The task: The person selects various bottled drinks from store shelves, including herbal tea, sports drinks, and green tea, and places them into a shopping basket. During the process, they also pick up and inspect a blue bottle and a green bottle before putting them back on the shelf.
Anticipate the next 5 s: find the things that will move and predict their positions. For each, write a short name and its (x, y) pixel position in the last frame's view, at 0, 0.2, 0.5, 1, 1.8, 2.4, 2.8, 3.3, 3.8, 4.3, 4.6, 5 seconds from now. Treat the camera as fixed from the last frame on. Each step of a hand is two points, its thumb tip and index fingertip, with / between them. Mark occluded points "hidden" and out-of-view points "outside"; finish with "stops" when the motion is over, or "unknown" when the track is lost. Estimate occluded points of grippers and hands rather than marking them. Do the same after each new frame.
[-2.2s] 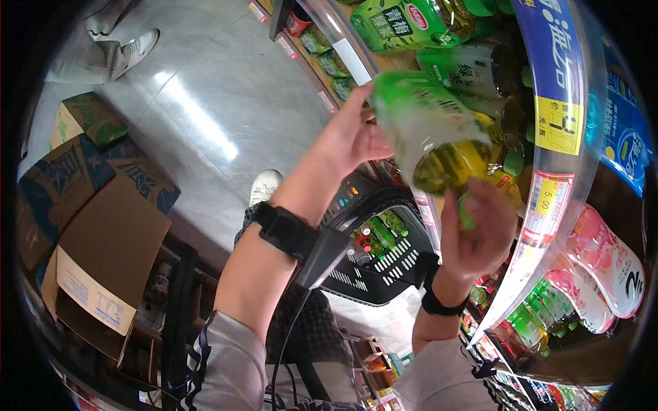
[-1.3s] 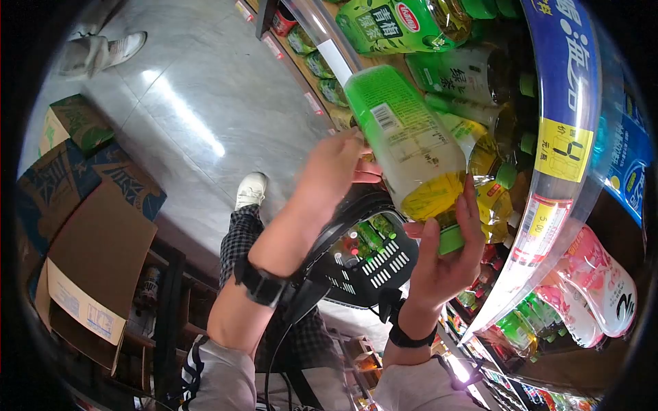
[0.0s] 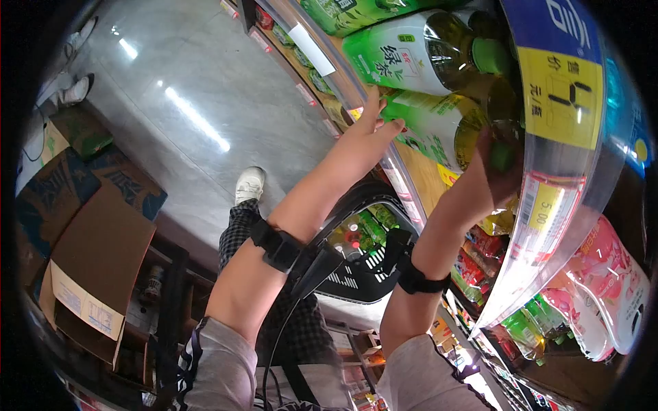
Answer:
large green tea bottle: (440, 127) (445, 141) (429, 198) (385, 195) (440, 151) (435, 128) (413, 140) stops
large yellow pear drink bottle: hidden hidden hidden hidden hidden (348, 219) (348, 219) (348, 219) (350, 221) (369, 268) (414, 275) (448, 228)
left hand: (408, 119)/(375, 87) (413, 135)/(389, 105) (376, 140)/(385, 144) (323, 173)/(338, 154) (419, 190)/(395, 142) (402, 180)/(402, 138) (365, 222)/(372, 209) (349, 245)/(350, 241) (343, 233)/(347, 232) (358, 253)/(357, 243) (397, 277)/(406, 258) (430, 227)/(432, 207)
right hand: (482, 135)/(510, 136) (489, 154)/(509, 156) (477, 228)/(485, 242) (458, 236)/(463, 217) (470, 186)/(487, 187) (479, 143)/(499, 150) (424, 225)/(427, 217) (363, 233)/(362, 227) (350, 231)/(349, 228) (375, 300)/(375, 294) (425, 318)/(423, 309) (469, 291)/(467, 280)

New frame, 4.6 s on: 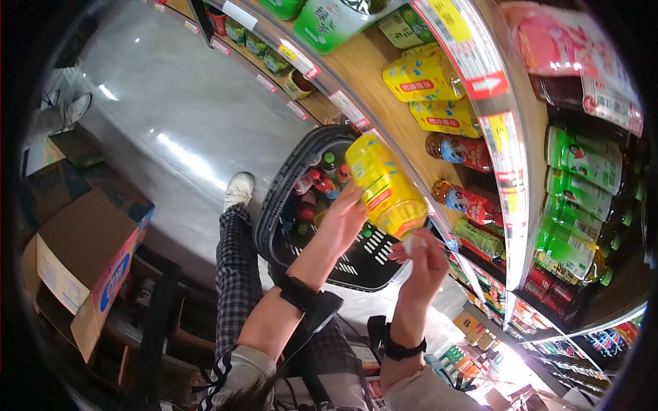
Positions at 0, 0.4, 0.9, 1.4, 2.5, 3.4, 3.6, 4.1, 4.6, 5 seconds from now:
large yellow pear drink bottle: (387, 188) (390, 92) (398, 104) (410, 93) (412, 103) stops
large yellow pear drink bottle: hidden hidden hidden hidden (329, 217) (358, 238) (375, 235) (452, 180) (437, 146) (440, 138)
left hand: (360, 187)/(371, 170) (359, 86)/(366, 84) (374, 118)/(366, 103) (390, 134)/(380, 114) (309, 231)/(306, 226) (348, 229)/(351, 231) (370, 231)/(362, 228) (452, 212)/(431, 161) (425, 173)/(408, 146) (370, 194)/(366, 185)
right hand: (417, 239)/(412, 229) (441, 132)/(433, 124) (443, 119)/(437, 118) (468, 81)/(468, 80) (335, 224)/(332, 224) (362, 255)/(358, 253) (382, 262)/(379, 257) (464, 225)/(472, 218) (466, 160)/(466, 158) (467, 147)/(486, 140)

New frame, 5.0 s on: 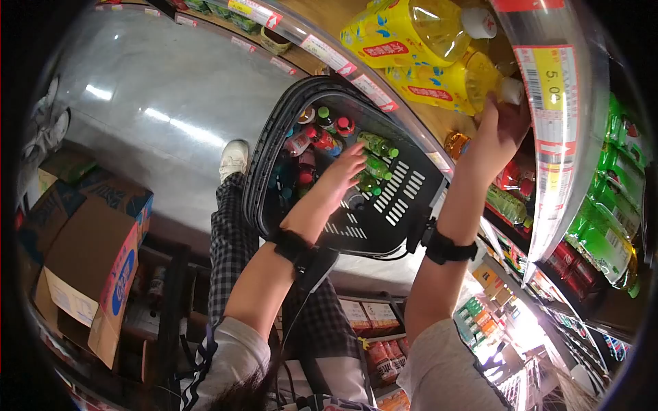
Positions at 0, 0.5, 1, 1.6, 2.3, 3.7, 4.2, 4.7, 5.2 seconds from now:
blue sports drink bottle: (285, 173) (285, 173) (285, 173) (285, 173) (285, 173) (302, 180) (327, 209) outside outside
left hand: (364, 157)/(362, 143) (294, 190)/(282, 181) (288, 181)/(272, 174) (287, 191)/(277, 182) (292, 198)/(290, 189) (288, 188)/(284, 184) (298, 196)/(300, 196) outside outside
right hand: (489, 96)/(515, 88) (310, 174)/(310, 169) (266, 175)/(269, 163) (285, 193)/(286, 185) (282, 199)/(281, 191) (275, 202)/(274, 195) (299, 234)/(300, 228) outside outside

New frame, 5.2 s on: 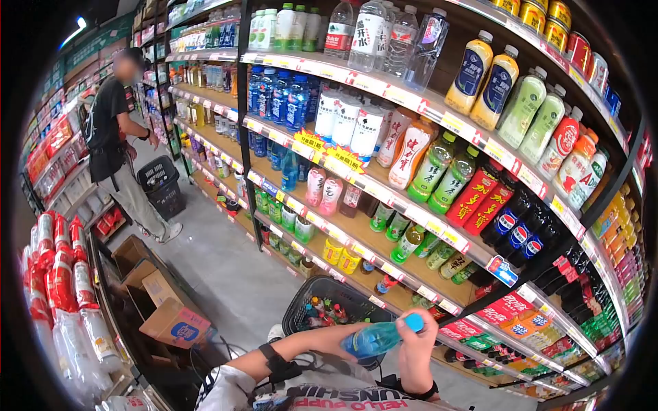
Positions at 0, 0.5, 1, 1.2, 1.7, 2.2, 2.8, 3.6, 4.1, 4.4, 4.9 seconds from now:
blue sports drink bottle: (378, 337) (366, 290) (276, 223) (272, 223) (267, 196) (254, 186) (267, 174) (278, 171) (262, 162) (257, 159) (255, 157)
left hand: (358, 361)/(375, 328) (337, 306)/(353, 273) (258, 222)/(278, 196) (258, 222)/(278, 201) (251, 198)/(264, 173) (241, 193)/(248, 170) (243, 166)/(259, 152) (260, 172)/(266, 154) (254, 167)/(261, 152) (255, 165)/(260, 149) (257, 162)/(256, 155)
right hand: (394, 323)/(404, 316) (363, 296)/(375, 257) (267, 227)/(282, 215) (261, 220)/(277, 214) (257, 195)/(272, 186) (243, 181)/(257, 179) (261, 173)/(272, 166) (276, 162)/(284, 163) (253, 156)/(264, 149) (250, 154)/(258, 143) (251, 138)/(252, 147)

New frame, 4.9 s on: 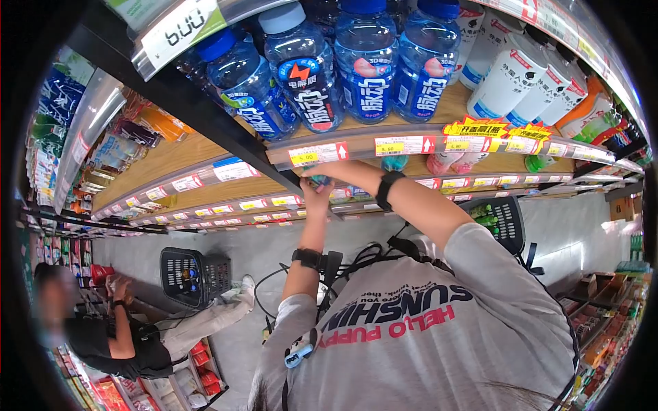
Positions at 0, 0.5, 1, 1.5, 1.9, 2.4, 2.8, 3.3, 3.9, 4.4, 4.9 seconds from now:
blue sports drink bottle: (320, 180) (319, 176) (318, 167) stops
left hand: (333, 183)/(309, 172) (336, 191)/(311, 173) (332, 176)/(307, 154) (330, 189)/(321, 180) (427, 229)/(424, 225) (455, 262)/(458, 253) (453, 256)/(456, 252) (448, 262)/(453, 252) (437, 270)/(442, 257) (426, 265)/(431, 261) (423, 259)/(420, 252)
right hand: (308, 172)/(312, 177) (318, 174)/(317, 174) (336, 167)/(328, 172) (384, 212)/(371, 204) (485, 263)/(482, 257) (477, 290)/(478, 287) (483, 264)/(479, 270) (468, 274)/(474, 283) (463, 275)/(468, 282) (459, 274)/(462, 285) (440, 259)/(436, 264)

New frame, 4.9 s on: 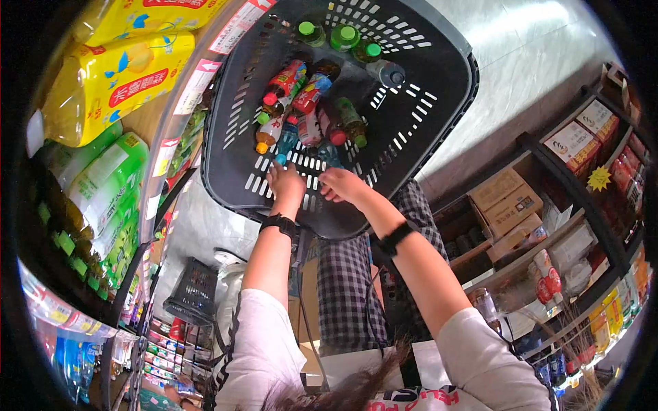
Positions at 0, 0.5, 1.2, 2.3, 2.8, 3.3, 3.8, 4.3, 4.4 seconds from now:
blue sports drink bottle: (286, 143) (287, 137) (288, 337) hidden hidden hidden (91, 399) (82, 370) (82, 365)
left hand: (302, 179)/(289, 165) (289, 161)/(290, 153) (303, 322)/(278, 301) unknown
right hand: (321, 177)/(322, 190) (303, 183)/(306, 181) (302, 278)/(268, 257) unknown

